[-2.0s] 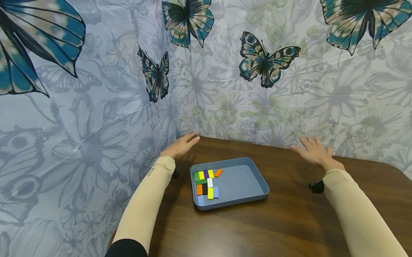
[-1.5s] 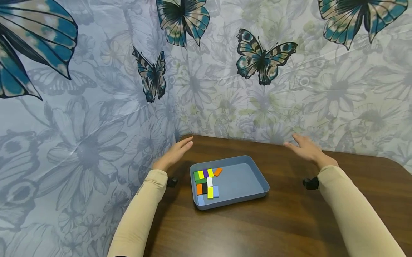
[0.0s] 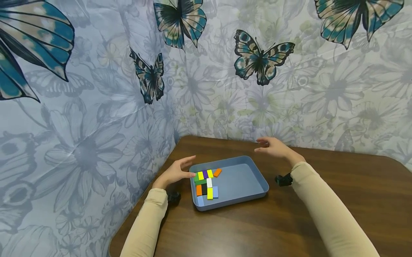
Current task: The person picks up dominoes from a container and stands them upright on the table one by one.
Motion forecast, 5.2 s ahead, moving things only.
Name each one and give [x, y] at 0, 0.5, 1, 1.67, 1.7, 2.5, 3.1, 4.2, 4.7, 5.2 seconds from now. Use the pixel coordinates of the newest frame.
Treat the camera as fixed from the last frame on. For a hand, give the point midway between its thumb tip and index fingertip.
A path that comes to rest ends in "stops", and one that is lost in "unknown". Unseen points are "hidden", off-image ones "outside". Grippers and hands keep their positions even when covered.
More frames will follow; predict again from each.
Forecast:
right hand: [256, 145] [244, 150] [231, 155] [222, 166] [222, 166] [221, 171] [221, 174] [223, 177] [224, 175] [227, 170]

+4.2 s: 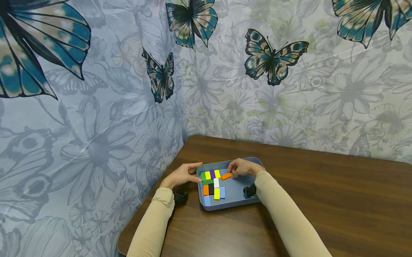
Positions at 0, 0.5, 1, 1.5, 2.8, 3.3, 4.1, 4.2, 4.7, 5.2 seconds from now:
orange domino: [226, 176] [227, 175] [232, 173] [235, 166] [257, 163] [265, 165] [281, 168] [282, 169] [285, 173] [285, 177]
right hand: [230, 177] [232, 175] [234, 171] [237, 165] [259, 159] [266, 161] [283, 165] [284, 166] [286, 171] [286, 176]

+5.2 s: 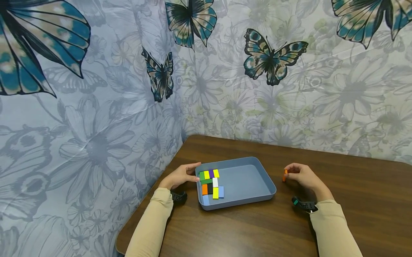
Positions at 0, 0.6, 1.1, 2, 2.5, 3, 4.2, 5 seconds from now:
right hand: [285, 175] [284, 176] [287, 173] [283, 162] [258, 161] [238, 159] [221, 171] [216, 174]

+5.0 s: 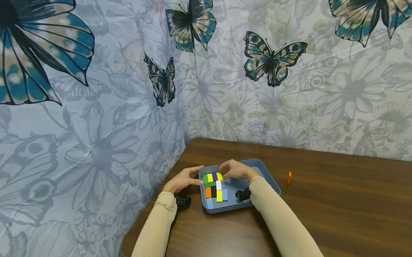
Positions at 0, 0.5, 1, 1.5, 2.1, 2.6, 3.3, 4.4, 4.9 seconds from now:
yellow domino: [220, 176] [221, 177] [222, 178] [223, 179] [224, 179] [224, 180] [223, 180] [230, 173] [235, 170]
right hand: [220, 176] [222, 177] [221, 179] [221, 181] [223, 182] [226, 182] [226, 182] [231, 172] [235, 168]

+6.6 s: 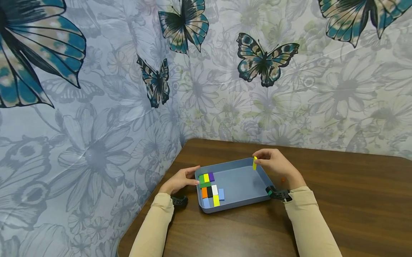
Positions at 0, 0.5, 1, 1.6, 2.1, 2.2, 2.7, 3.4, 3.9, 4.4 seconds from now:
yellow domino: [255, 163] [268, 164] [281, 164] [290, 167] [290, 171] [289, 172] stops
right hand: [255, 160] [268, 161] [282, 162] [290, 164] [290, 169] [290, 171] [289, 176] [289, 174] [292, 166] [283, 157]

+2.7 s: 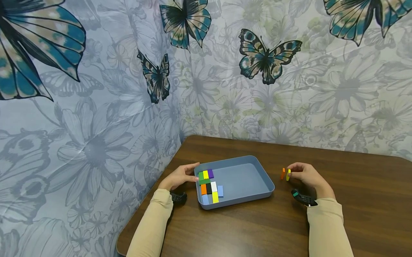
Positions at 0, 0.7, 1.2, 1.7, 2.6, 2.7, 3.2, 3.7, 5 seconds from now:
right hand: [289, 174] [289, 172] [292, 164] [284, 155] [244, 160] [240, 161] [229, 171] [223, 179] [222, 186]

